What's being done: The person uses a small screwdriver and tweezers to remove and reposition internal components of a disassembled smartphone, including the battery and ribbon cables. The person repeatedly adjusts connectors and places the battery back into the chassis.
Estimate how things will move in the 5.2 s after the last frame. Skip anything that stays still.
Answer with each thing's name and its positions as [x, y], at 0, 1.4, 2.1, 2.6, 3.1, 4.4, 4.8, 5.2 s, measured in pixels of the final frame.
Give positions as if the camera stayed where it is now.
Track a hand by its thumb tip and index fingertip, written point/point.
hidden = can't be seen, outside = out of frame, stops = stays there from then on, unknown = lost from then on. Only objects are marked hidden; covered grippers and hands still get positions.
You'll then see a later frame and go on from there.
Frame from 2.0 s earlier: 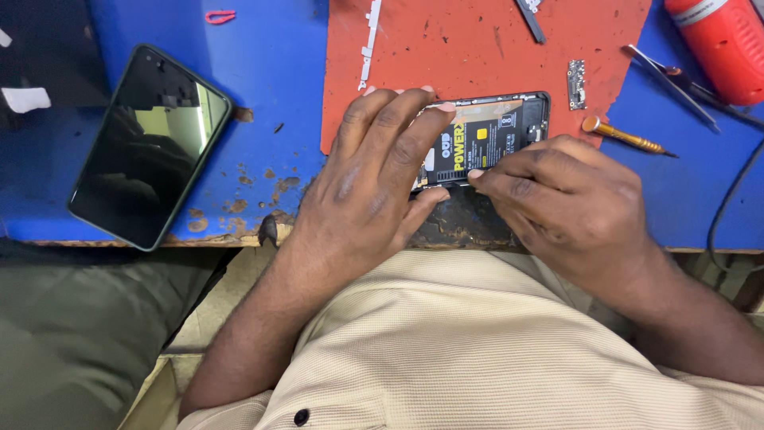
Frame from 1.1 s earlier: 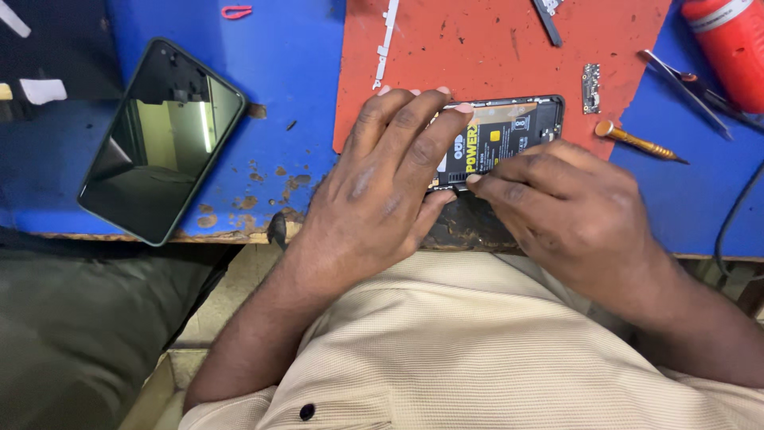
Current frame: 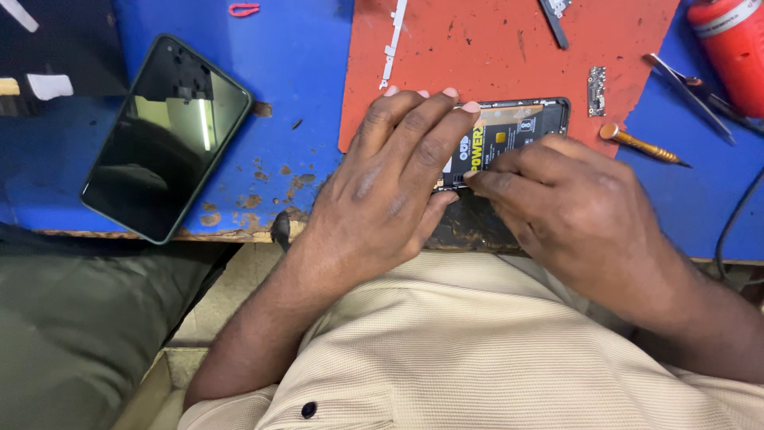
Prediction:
opened smartphone with battery: [480, 146] [480, 144] [487, 141] [493, 141] [494, 134] [522, 158] [512, 169] [505, 169]
thin metal pry blade: hidden [460, 191] [465, 188] [627, 165] [599, 175] hidden hidden hidden
left hand: [446, 197]/[467, 105] [434, 193]/[460, 99] [438, 195]/[465, 96] [452, 203]/[477, 109] [477, 196]/[518, 108] [488, 179]/[477, 156] [472, 184]/[463, 165] [475, 188]/[460, 174]
right hand: [497, 207]/[477, 183] [486, 207]/[473, 186] [494, 209]/[480, 183] [632, 169]/[648, 165] [603, 191]/[617, 180] [562, 184]/[627, 90] [554, 196]/[616, 102] [550, 194]/[609, 108]

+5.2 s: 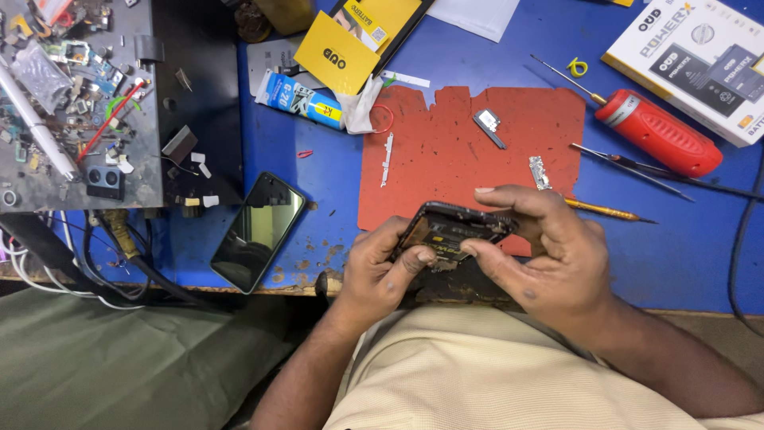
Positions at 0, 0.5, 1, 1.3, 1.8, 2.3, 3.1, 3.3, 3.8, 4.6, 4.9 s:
opened smartphone with battery: [446, 235] [458, 233] [459, 237] [449, 236] [448, 240] [449, 242] [457, 239] [456, 239] [450, 255] [442, 254] [442, 253]
left hand: [432, 249]/[428, 242] [329, 217]/[418, 210] [374, 231]/[432, 205] [436, 255]/[440, 243] [438, 259]/[440, 250] [437, 260]/[440, 254] [443, 256]/[439, 246] [440, 256]/[436, 241] [432, 272]/[430, 246] [429, 273]/[426, 242] [429, 269]/[427, 239]
right hand: [474, 250]/[488, 196] [482, 240]/[496, 176] [483, 240]/[495, 178] [480, 222]/[500, 185] [490, 236]/[486, 220] [482, 238]/[477, 221] [489, 203]/[495, 194] [474, 219]/[489, 218] [467, 252]/[457, 230] [455, 242]/[449, 223] [455, 247]/[452, 222]

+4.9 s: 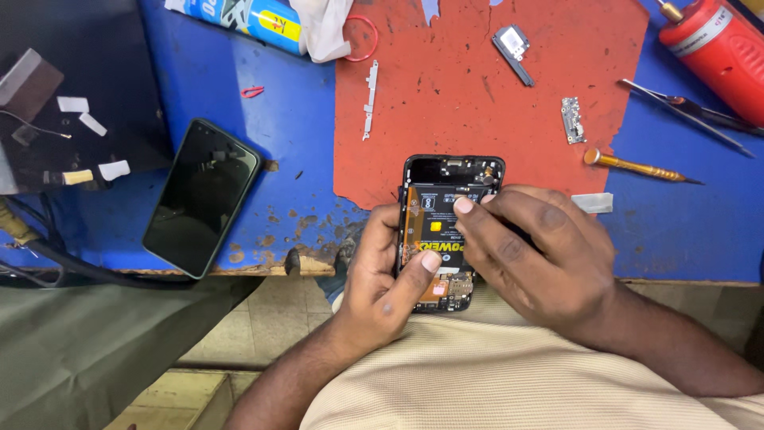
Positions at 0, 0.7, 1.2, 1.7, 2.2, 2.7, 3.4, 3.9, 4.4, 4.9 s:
opened smartphone with battery: [446, 234] [459, 234] [414, 217] [422, 202] [422, 198] [409, 205] [416, 203] [415, 201] [381, 231] [382, 244]
small circuit board: [573, 121] [573, 121] [573, 121] [573, 121] [573, 121] [580, 123] [592, 125] [599, 123] [594, 119] [594, 119]
left hand: [429, 256]/[427, 215] [442, 253]/[443, 221] [397, 237]/[398, 189] [411, 217]/[412, 155] [420, 253]/[406, 159] [387, 266]/[353, 192] [391, 261]/[376, 210] [390, 260]/[370, 212] [411, 303]/[337, 210] [300, 228]/[397, 149]
right hand: [469, 233]/[470, 205] [485, 193]/[503, 182] [607, 152]/[615, 155] [618, 183]/[628, 165] [603, 169]/[619, 140] [604, 152]/[598, 139] [603, 147]/[597, 127] [612, 148]/[608, 126] [518, 182]/[528, 172] [432, 219]/[427, 208]

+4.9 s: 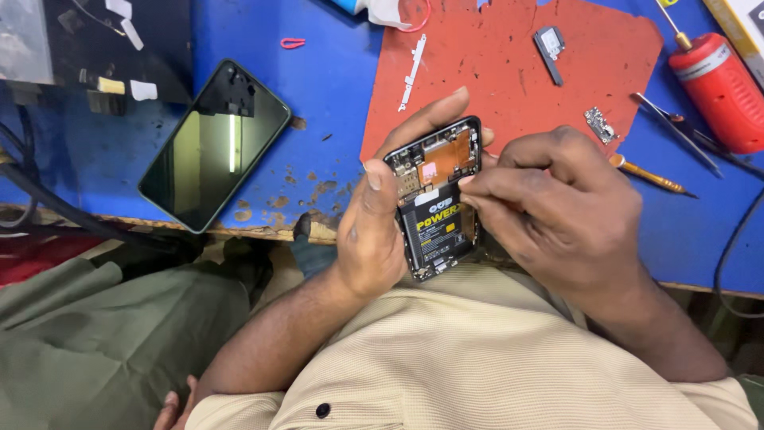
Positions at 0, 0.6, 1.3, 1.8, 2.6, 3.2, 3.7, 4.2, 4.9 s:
opened smartphone with battery: [434, 201] [454, 217] [445, 223] [450, 224] [450, 223] [445, 218] [405, 180] [468, 184] [470, 167]
left hand: [366, 168]/[451, 112] [422, 200]/[481, 136] [374, 163]/[469, 133] [380, 176]/[474, 139] [380, 172]/[476, 139] [382, 168]/[465, 133] [302, 173]/[371, 95] [297, 191]/[323, 121] [263, 219]/[275, 183]
right hand: [470, 189]/[476, 173] [478, 202]/[492, 187] [482, 237]/[476, 214] [484, 238]/[480, 221] [490, 230]/[487, 207] [477, 219]/[467, 192] [429, 270]/[466, 172] [505, 233]/[513, 152] [714, 190]/[712, 190]

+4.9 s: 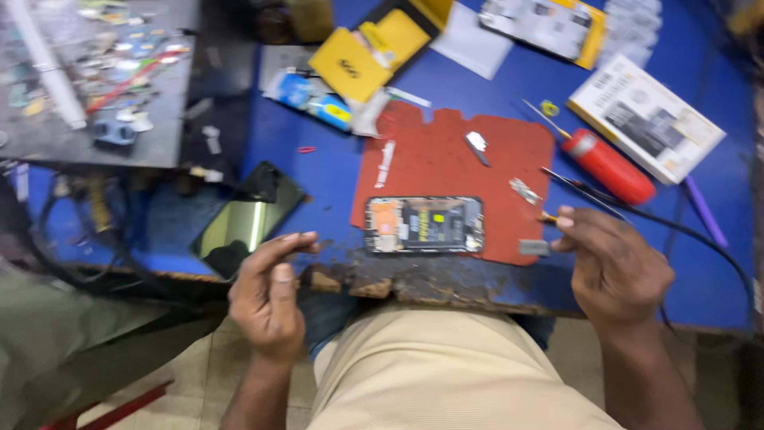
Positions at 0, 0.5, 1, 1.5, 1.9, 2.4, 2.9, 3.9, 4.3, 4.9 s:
small circuit board: [524, 191] [524, 191] [524, 191] [524, 191] [524, 191] [522, 182] [532, 207] [523, 217] [520, 227] [490, 224]
left hand: [284, 259]/[293, 236] [338, 277]/[340, 252] [532, 272]/[535, 254] [550, 273]/[543, 256] [526, 271]/[518, 262] [412, 250]/[412, 247] [378, 246]/[377, 237] [370, 243]/[374, 227] [448, 263]/[454, 204] [448, 245]/[431, 190]
right hand: [577, 222]/[569, 221] [634, 252]/[654, 241] [712, 312]/[669, 209] [574, 323]/[566, 230] [550, 305]/[530, 222] [538, 191]/[536, 174] [535, 218]/[532, 192] [526, 213]/[535, 192] [529, 224]/[536, 221] [503, 227]/[512, 215]

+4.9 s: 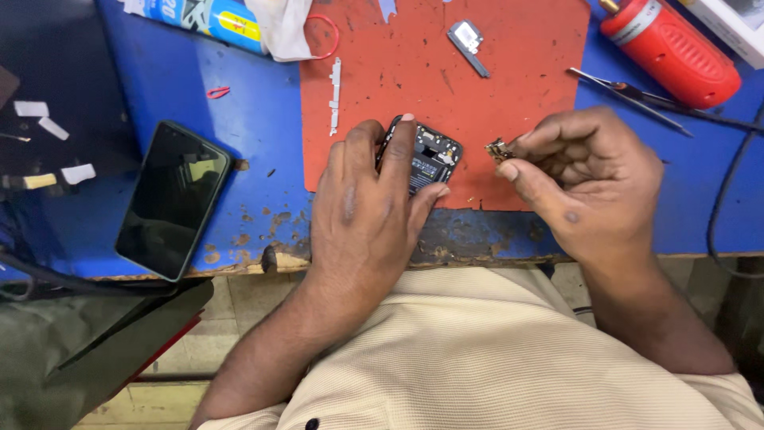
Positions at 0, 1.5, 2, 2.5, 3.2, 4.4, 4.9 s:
small circuit board: [500, 150] [434, 158] [436, 156] [443, 151] [438, 157] stops
left hand: [440, 192]/[406, 119] [423, 168]/[431, 135] [421, 171]/[431, 138] [417, 172]/[435, 137] [421, 177]/[435, 140] [413, 167]/[427, 134] [411, 169]/[426, 141]
right hand: [516, 164]/[531, 145] [448, 172]/[467, 174] [450, 169]/[468, 167] [450, 167]/[473, 165] [442, 160]/[462, 134] [437, 190]/[447, 138] [440, 186]/[450, 138]

